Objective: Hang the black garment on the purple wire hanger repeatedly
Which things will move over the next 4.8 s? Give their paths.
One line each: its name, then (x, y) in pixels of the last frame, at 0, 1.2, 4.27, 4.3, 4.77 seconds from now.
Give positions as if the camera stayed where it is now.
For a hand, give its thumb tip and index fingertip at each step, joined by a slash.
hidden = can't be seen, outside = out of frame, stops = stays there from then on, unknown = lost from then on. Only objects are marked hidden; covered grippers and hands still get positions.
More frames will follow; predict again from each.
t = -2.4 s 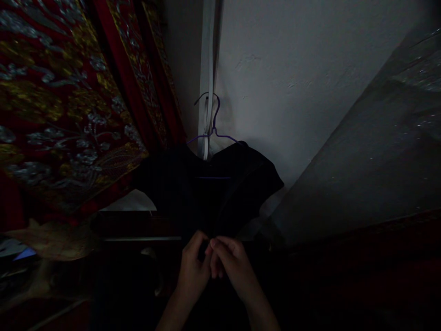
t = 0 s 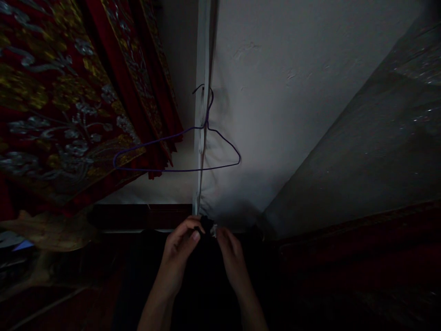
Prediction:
black garment: (203, 276) (184, 238) (199, 250) (196, 262) (175, 280)
purple wire hanger: (196, 145) (196, 145) (179, 154) (161, 170) (149, 209)
left hand: (199, 231)/(202, 235) (166, 233)/(165, 235) (171, 152)/(187, 152) (173, 157)/(192, 159) (152, 197)/(137, 217)
right hand: (218, 230)/(213, 237) (218, 173)/(218, 177) (241, 272)/(223, 244) (241, 272)/(223, 244) (225, 197)/(218, 198)

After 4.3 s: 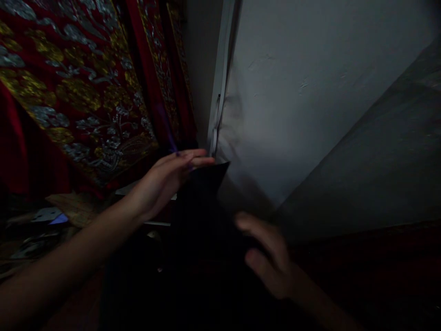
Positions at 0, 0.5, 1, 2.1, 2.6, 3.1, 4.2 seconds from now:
black garment: (207, 239) (186, 256) (204, 186) (205, 205) (206, 205) (215, 206) (207, 207)
purple wire hanger: (182, 164) (169, 196) (209, 125) (220, 147) stops
left hand: (193, 154)/(207, 157) (173, 185)/(159, 201) (194, 183)/(205, 165) (202, 231)/(202, 226) (211, 216)/(213, 217) (216, 140)/(215, 142) (201, 162)/(201, 166)
right hand: (243, 250)/(230, 230) (233, 193)/(226, 195) (282, 142)/(269, 138) (204, 236)/(208, 230) (212, 229)/(215, 237) (213, 230)/(213, 236) (207, 158)/(209, 161)

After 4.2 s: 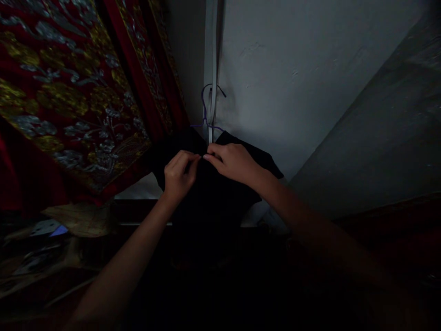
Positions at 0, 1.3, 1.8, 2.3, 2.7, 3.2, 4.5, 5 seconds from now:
black garment: (209, 204) (220, 227) (192, 250) (212, 266) (222, 282) (194, 231) (207, 205) (218, 208)
left hand: (198, 160)/(199, 164) (200, 151)/(197, 142) (153, 208)/(154, 194) (204, 236)/(207, 236) (217, 250)/(226, 256) (171, 213)/(175, 206) (163, 155)/(173, 146) (168, 137)/(173, 124)
right hand: (204, 156)/(207, 158) (271, 205)/(262, 208) (219, 216)/(213, 218) (210, 222)/(209, 225) (230, 264)/(228, 264) (229, 171)/(219, 156) (264, 156)/(271, 138) unknown

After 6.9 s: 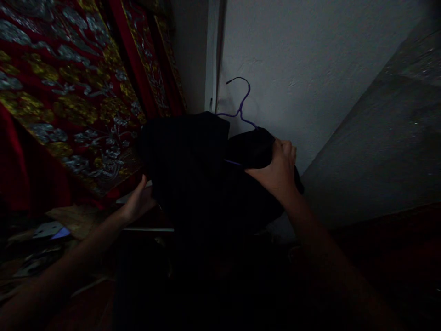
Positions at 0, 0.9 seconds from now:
black garment: (210, 193) (188, 210)
purple wire hanger: (236, 131) (214, 142)
left hand: (154, 172)/(170, 177) (170, 243)/(166, 240)
right hand: (245, 166)/(265, 135) (203, 216)/(204, 230)

